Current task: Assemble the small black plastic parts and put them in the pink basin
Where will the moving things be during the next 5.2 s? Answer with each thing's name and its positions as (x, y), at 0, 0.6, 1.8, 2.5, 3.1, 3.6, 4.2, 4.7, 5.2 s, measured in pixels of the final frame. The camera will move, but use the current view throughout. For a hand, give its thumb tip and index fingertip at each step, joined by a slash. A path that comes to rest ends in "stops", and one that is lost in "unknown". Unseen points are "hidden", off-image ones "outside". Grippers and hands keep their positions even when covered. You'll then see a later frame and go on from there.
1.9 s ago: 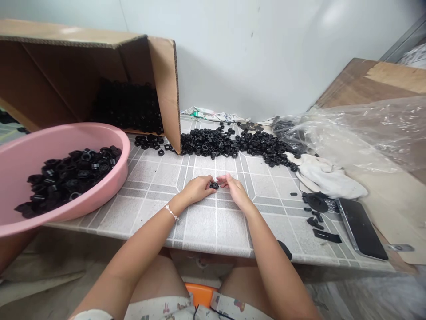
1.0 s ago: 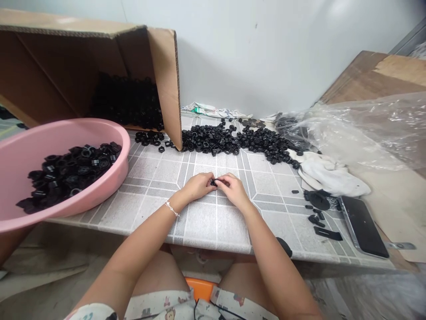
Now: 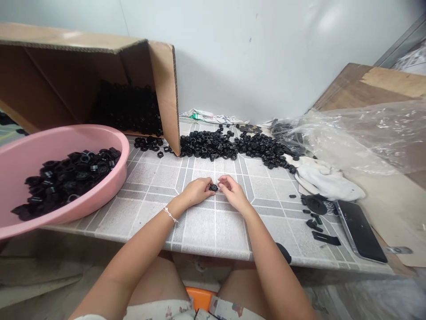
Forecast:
black plastic hex nut: (160, 155) (160, 155) (160, 155) (160, 155) (160, 155) (160, 155) (162, 157) (201, 167) (216, 194)
left hand: (214, 193)/(211, 189) (214, 193)/(212, 189) (215, 191)/(211, 190) (215, 190)/(211, 188) (214, 189)/(213, 187) (122, 141)/(124, 140) (164, 161)/(168, 153) (201, 173)/(204, 165) (217, 199)/(221, 191)
right hand: (219, 186)/(217, 183) (226, 187)/(219, 188) (216, 189)/(213, 186) (216, 187)/(215, 186) (214, 185)/(218, 185) (226, 178)/(229, 170) (222, 184)/(220, 179) (271, 164)/(269, 162) (272, 160)/(272, 162)

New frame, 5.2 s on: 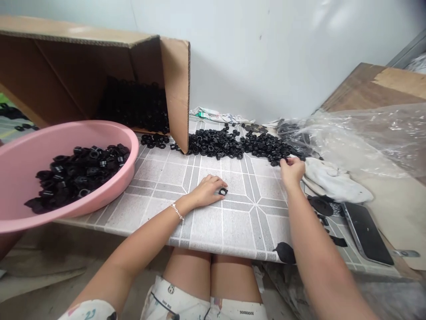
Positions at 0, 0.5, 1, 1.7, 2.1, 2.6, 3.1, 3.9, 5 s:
small black plastic insert: (288, 161) (225, 187) stops
right hand: (279, 160)/(279, 162) (223, 191)/(222, 188) (220, 191)/(225, 188) (229, 191)/(228, 190) (223, 189)/(224, 188) (223, 189)/(224, 187) (224, 191)/(221, 184) (220, 190)/(221, 186) (222, 192)/(220, 188)

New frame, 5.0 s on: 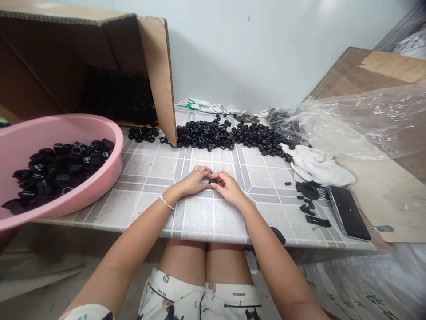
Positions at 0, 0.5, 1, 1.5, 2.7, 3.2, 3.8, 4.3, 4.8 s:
black plastic hex nut: (213, 181) (212, 183) (211, 186) (212, 184) (211, 184) (211, 184) (178, 142) hidden hidden
small black plastic insert: (214, 180) (213, 182) (213, 183) (213, 184) (212, 183) (213, 183) (179, 142) hidden hidden
left hand: (212, 186)/(214, 182) (212, 188)/(213, 184) (211, 191)/(212, 185) (212, 190)/(214, 185) (211, 190)/(212, 186) (212, 190)/(210, 186) (176, 145)/(185, 142) (110, 135)/(108, 121) (188, 150)/(204, 158)
right hand: (212, 184)/(210, 181) (212, 186)/(208, 182) (213, 184)/(208, 184) (210, 187)/(210, 184) (210, 187)/(211, 184) (209, 187)/(210, 186) (220, 174)/(219, 169) (214, 181)/(213, 173) (208, 149)/(208, 148)

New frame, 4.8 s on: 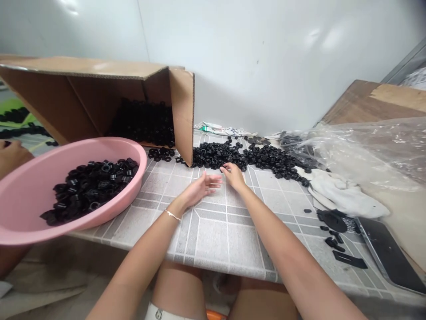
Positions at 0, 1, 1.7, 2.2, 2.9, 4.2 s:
black plastic hex nut: (222, 169) (224, 205) stops
small black plastic insert: hidden (261, 164) (228, 199) stops
left hand: (206, 170)/(220, 178) (225, 212)/(229, 203) (225, 209)/(227, 202) stops
right hand: (223, 168)/(223, 168) (262, 164)/(262, 164) (230, 199)/(227, 195) (228, 207)/(222, 206) (236, 207)/(228, 199) (230, 207)/(226, 201)

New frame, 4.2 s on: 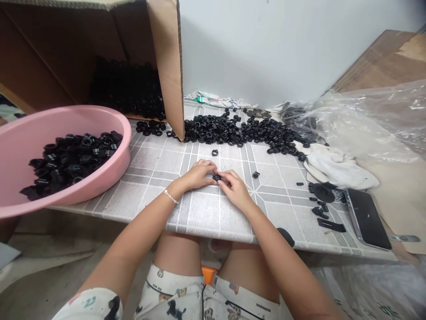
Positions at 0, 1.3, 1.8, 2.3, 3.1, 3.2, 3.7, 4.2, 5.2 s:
black plastic hex nut: (216, 178) (226, 174) (228, 175) (90, 118) hidden hidden hidden hidden hidden
small black plastic insert: (218, 177) (227, 172) (229, 174) (90, 118) hidden hidden hidden hidden hidden
black plastic hex nut: (214, 152) (214, 152) (214, 152) (214, 152) (213, 162) (215, 165) (223, 180) stops
small black plastic insert: (256, 174) (256, 174) (256, 174) (256, 174) (254, 174) (254, 172) (237, 168) (226, 177) (223, 177)
left hand: (217, 183)/(217, 177) (228, 172)/(223, 176) (232, 178)/(230, 175) (101, 118)/(103, 107) (214, 167)/(217, 163) (216, 170)/(219, 169) (225, 185)/(229, 181) (224, 184)/(223, 179) (222, 184)/(222, 179)
right hand: (221, 182)/(217, 176) (226, 175)/(225, 180) (234, 174)/(232, 180) (231, 172)/(229, 180) (251, 176)/(250, 170) (251, 174)/(248, 169) (236, 172)/(232, 168) (224, 181)/(222, 179) (236, 180)/(229, 182)

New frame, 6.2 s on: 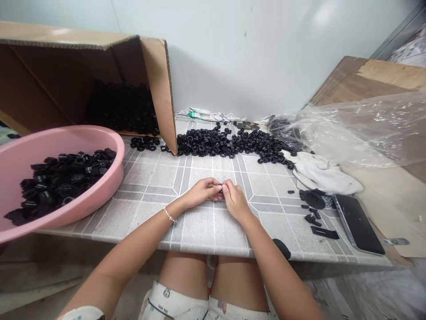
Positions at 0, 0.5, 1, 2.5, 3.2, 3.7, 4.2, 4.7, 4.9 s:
black plastic hex nut: (221, 189) (169, 168) (94, 137) hidden hidden hidden hidden hidden hidden
small black plastic insert: (222, 188) (172, 168) (92, 135) hidden hidden hidden hidden hidden hidden
black plastic hex nut: hidden hidden hidden (220, 197) (215, 189) stops
small black plastic insert: hidden hidden hidden (261, 160) (228, 177) (221, 186) (218, 186) stops
left hand: (224, 187)/(222, 189) (221, 193)/(223, 196) (102, 137)/(109, 130) (220, 203)/(223, 196) (216, 194)/(219, 189) (215, 193)/(218, 185) (217, 194)/(219, 186) (216, 193)/(217, 189) (216, 193)/(216, 188)
right hand: (224, 186)/(222, 192) (226, 181)/(224, 192) (228, 177)/(223, 183) (260, 164)/(258, 160) (226, 179)/(231, 176) (216, 189)/(220, 185) (218, 190)/(215, 186) (218, 192)/(212, 187) (219, 192)/(210, 187)

